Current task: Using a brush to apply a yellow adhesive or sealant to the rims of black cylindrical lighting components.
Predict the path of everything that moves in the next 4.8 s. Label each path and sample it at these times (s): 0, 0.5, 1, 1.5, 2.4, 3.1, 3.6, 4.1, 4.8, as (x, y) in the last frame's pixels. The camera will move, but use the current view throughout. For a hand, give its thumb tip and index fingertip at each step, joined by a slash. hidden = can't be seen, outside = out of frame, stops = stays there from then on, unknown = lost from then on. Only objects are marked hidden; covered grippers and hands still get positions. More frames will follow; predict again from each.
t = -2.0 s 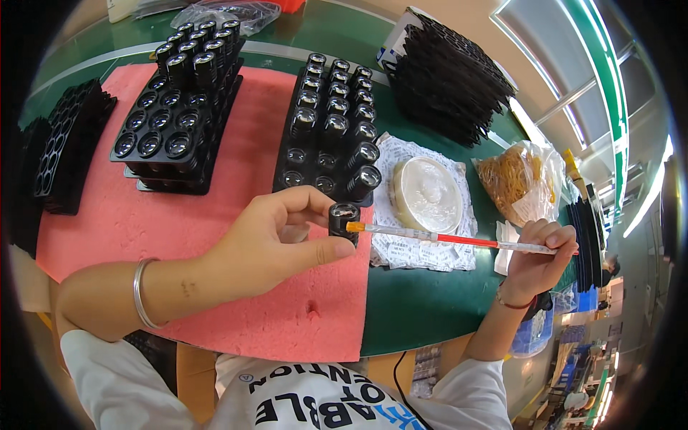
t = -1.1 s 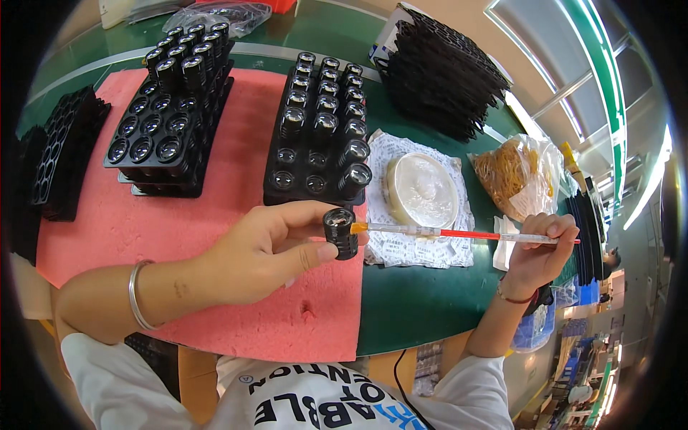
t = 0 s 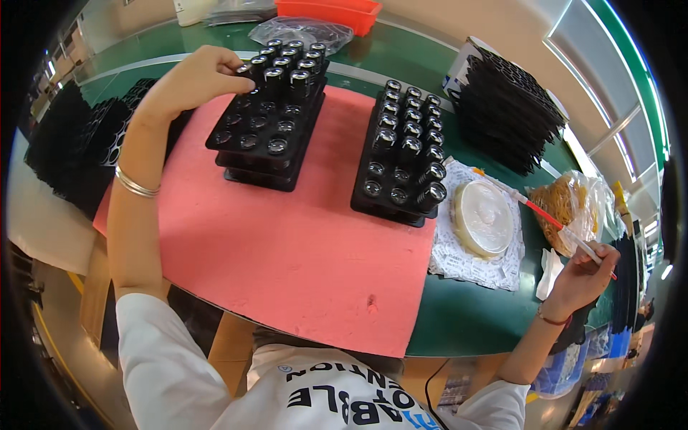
red-handled brush: (543, 214) (539, 210) (546, 230) (539, 252) (538, 240) (515, 258) stops
black cylindrical component: (431, 197) (431, 197) (431, 197) (427, 197) (430, 265) (431, 239) stops
left hand: (248, 83)/(231, 81) (283, 79)/(255, 60) (407, 213)/(404, 184) (411, 210)/(411, 187) (409, 286)/(420, 264) (428, 260)/(425, 243) stops
right hand: (616, 257)/(600, 253) (611, 258)/(594, 251) (611, 270)/(588, 261) (604, 299)/(580, 283) (621, 254)/(598, 259) (616, 248)/(593, 257) (617, 255)/(594, 262) stops

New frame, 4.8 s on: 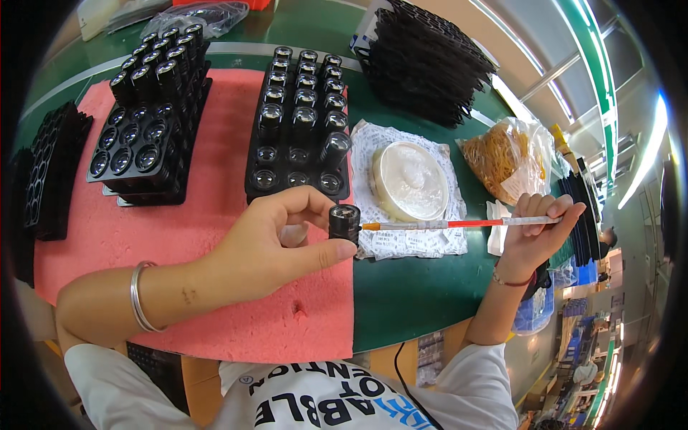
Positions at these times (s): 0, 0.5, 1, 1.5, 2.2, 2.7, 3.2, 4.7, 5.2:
red-handled brush: (464, 224) (466, 224) (485, 144) (467, 218) (467, 220) (458, 226) (459, 219) (474, 218) (467, 215)
black cylindrical component: (344, 225) (344, 226) (345, 225) (344, 225) (344, 226) (344, 225) (347, 228) (337, 243) (160, 87)
left hand: (348, 252)/(342, 226) (348, 255)/(340, 229) (350, 254)/(340, 229) (348, 253)/(338, 229) (350, 253)/(336, 229) (347, 255)/(336, 228) (343, 251)/(348, 223) (324, 277)/(320, 231) (144, 111)/(135, 83)
right hand: (582, 208)/(554, 219) (580, 201)/(554, 212) (580, 202)/(560, 199) (578, 204)/(552, 216) (579, 208)/(552, 217) (577, 208)/(548, 218) (569, 195)/(542, 209) (576, 197)/(552, 211) (570, 195)/(547, 208)

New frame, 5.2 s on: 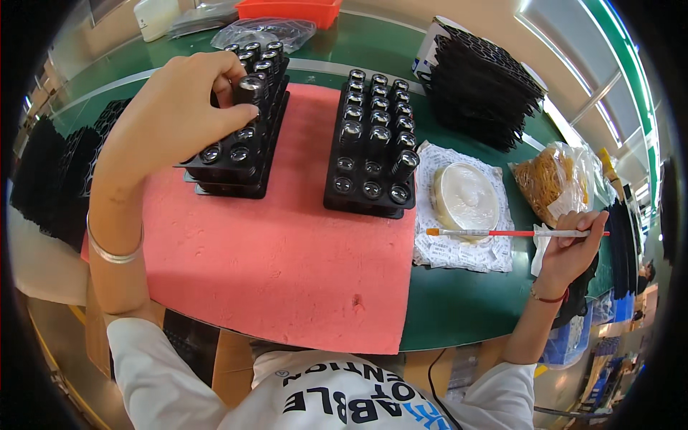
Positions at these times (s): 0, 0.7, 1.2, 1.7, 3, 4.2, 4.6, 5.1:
red-handled brush: (514, 233) (516, 233) (534, 219) (548, 236) (514, 200) (496, 227) (504, 221) (515, 235)
black cylindrical component: (350, 137) (350, 137) (350, 137) (373, 187) (378, 228) (385, 229) (389, 231) (316, 113)
left hand: (239, 112)/(229, 87) (244, 115)/(223, 97) (339, 146)/(317, 121) (369, 195)/(374, 172) (380, 251)/(380, 231) (382, 247)/(389, 226) (385, 250)/(393, 227) (308, 150)/(295, 100)
right hand: (606, 216)/(585, 229) (607, 223)/(586, 235) (608, 241)/(581, 240) (608, 260)/(579, 252) (601, 202)/(583, 211) (595, 217)/(572, 226) (599, 217)/(578, 225) (603, 217)/(586, 231)

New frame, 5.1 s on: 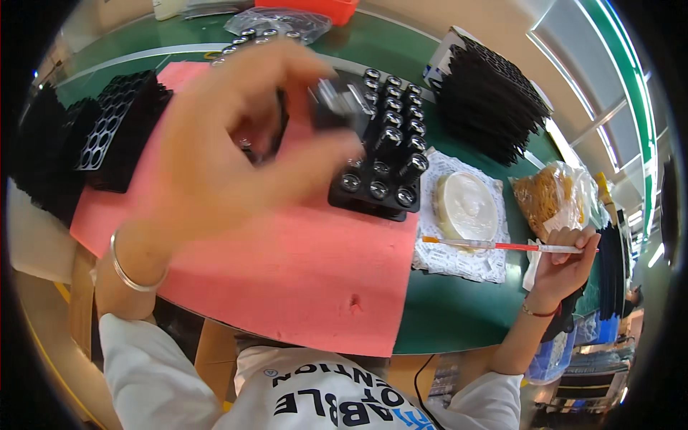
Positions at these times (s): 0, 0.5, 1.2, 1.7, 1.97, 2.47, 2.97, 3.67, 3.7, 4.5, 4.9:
red-handled brush: (511, 246) (506, 244) (534, 226) (547, 252) (540, 249) (517, 230) (490, 237) (497, 236) (497, 236) (518, 237) (516, 234)
black cylindrical component: (339, 105) (228, 83) (234, 87) stops
black cylindrical component: (388, 143) (388, 143) (388, 143) (390, 136) (380, 249) (386, 225) (392, 219) (393, 224) (393, 224) (360, 110) (206, 86)
left hand: (326, 143)/(318, 89) (227, 95)/(209, 83) (371, 167)/(360, 141) (381, 151)/(378, 131) (370, 259)/(381, 232) (384, 247)/(386, 222) (396, 240)/(387, 223) (389, 240)/(395, 218) (389, 240)/(396, 218) (321, 140)/(320, 85) (201, 96)/(191, 86)
right hand: (598, 235)/(580, 247) (595, 232)/(579, 244) (607, 263)/(583, 257) (593, 276)/(569, 266) (593, 264)/(564, 260) (606, 238)/(588, 245) (596, 239)/(572, 245) (593, 238)/(572, 244) (594, 238)/(573, 244) (602, 238)/(584, 249) unknown

